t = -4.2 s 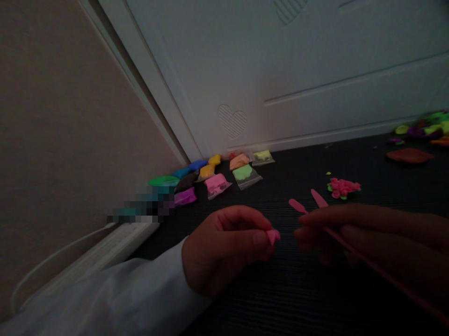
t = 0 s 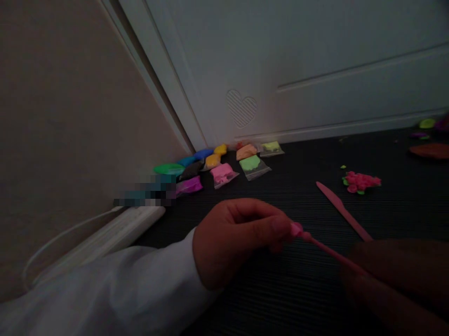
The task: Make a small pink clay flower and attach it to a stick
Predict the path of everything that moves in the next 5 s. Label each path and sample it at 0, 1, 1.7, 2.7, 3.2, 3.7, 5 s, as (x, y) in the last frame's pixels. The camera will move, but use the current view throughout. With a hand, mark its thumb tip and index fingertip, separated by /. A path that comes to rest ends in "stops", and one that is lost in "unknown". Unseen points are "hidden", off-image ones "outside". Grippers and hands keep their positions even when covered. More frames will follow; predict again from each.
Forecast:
small pink clay flower: (295, 229) (300, 243) (298, 246) (295, 250) (296, 250) (297, 253) (297, 254)
pink ball-tipped sculpting tool: hidden (359, 256) (357, 261) (358, 269) (365, 272) hidden (363, 260)
left hand: (292, 227)/(296, 234) (296, 237)/(303, 241) (294, 238)/(303, 246) (289, 240)/(302, 252) (291, 240)/(300, 251) (290, 242)/(303, 256) (289, 242)/(302, 252)

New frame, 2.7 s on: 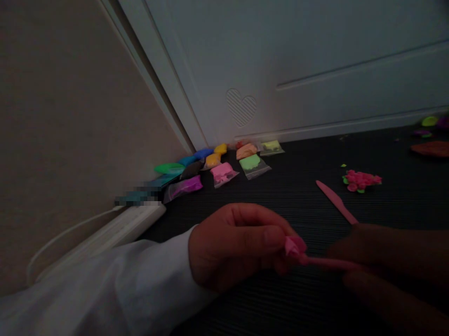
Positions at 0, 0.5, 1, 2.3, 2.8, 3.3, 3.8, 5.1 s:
small pink clay flower: (293, 247) (294, 247) (294, 250) (295, 251) (294, 251) (295, 251) (290, 236) (280, 209)
pink ball-tipped sculpting tool: (356, 267) (363, 269) hidden (361, 258) (355, 257) stops
left hand: (287, 238)/(299, 249) (288, 237)/(297, 248) (288, 240)/(301, 253) (287, 240)/(299, 249) (287, 241)/(303, 250) (289, 239)/(305, 253) (282, 229)/(290, 237) (274, 210)/(275, 206)

